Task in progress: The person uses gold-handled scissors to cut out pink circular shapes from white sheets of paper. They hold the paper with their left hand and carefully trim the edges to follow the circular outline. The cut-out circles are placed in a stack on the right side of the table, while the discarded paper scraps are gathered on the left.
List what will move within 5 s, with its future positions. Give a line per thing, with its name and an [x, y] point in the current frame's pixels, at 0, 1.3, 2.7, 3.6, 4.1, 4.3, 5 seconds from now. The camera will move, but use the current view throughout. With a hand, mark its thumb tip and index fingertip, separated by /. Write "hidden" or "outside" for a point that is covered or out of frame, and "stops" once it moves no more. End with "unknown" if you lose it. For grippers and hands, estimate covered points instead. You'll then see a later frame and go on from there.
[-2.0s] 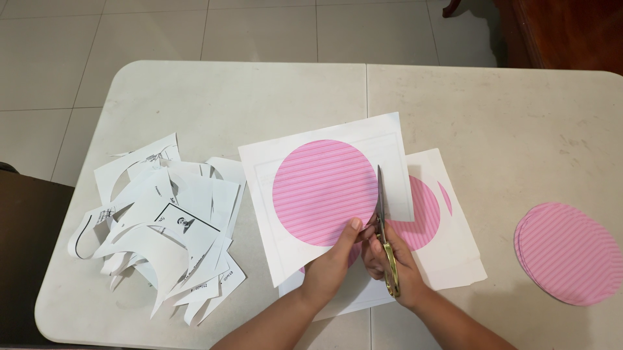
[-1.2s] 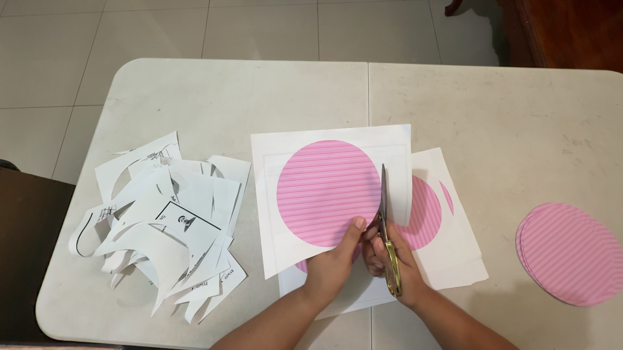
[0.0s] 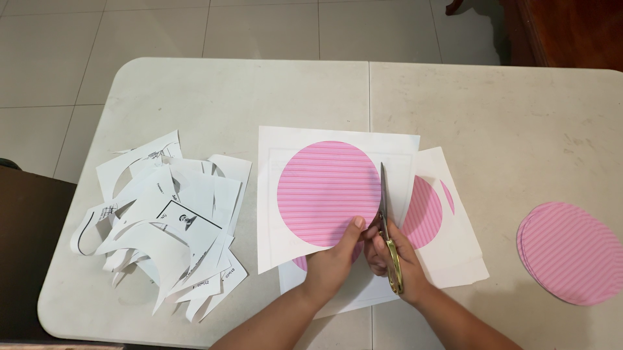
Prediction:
left hand: [358, 221]/[362, 224] [359, 219]/[362, 224] [351, 215]/[351, 210] [354, 217]/[352, 208] [359, 222]/[358, 220] [360, 221]/[360, 219] [357, 220]/[358, 215]

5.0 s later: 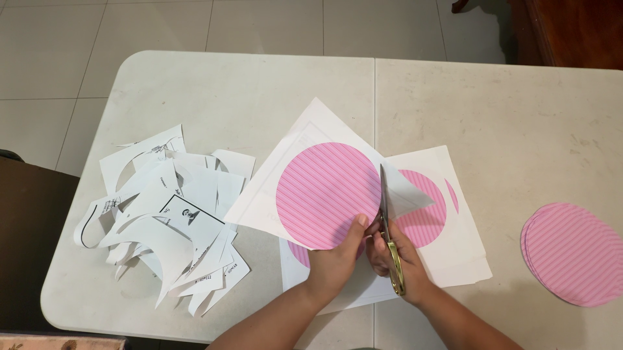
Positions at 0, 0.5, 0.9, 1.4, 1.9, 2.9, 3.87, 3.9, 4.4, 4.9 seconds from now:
right hand: [379, 237]/[367, 235] [374, 246]/[365, 238] [378, 240]/[368, 238] [377, 239]/[366, 238] [374, 246]/[365, 238] [378, 240]/[367, 238] [379, 242]/[369, 239] [379, 242]/[368, 236] [376, 243]/[365, 236] [380, 241]/[374, 246]

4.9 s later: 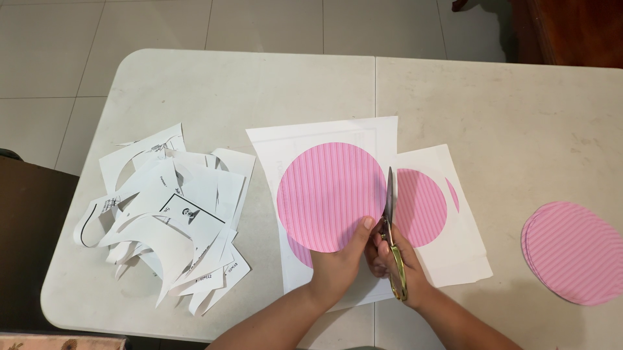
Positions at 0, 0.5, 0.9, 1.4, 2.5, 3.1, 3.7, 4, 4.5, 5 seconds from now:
gold-handled scissors: [388, 233] [387, 234] [388, 234] [387, 234] [377, 245] [383, 240] stops
paper sheet with pink striped circle: [331, 197] [328, 196] [329, 197] [328, 197] [316, 197] [326, 198] stops
right hand: [380, 241]/[375, 246] [378, 242]/[368, 239] [379, 245]/[369, 241] [379, 243]/[369, 239] [367, 255]/[356, 243] [375, 248]/[366, 250] [373, 246]/[359, 238] [371, 245]/[359, 237] [376, 247]/[369, 249] [375, 246]/[360, 233]

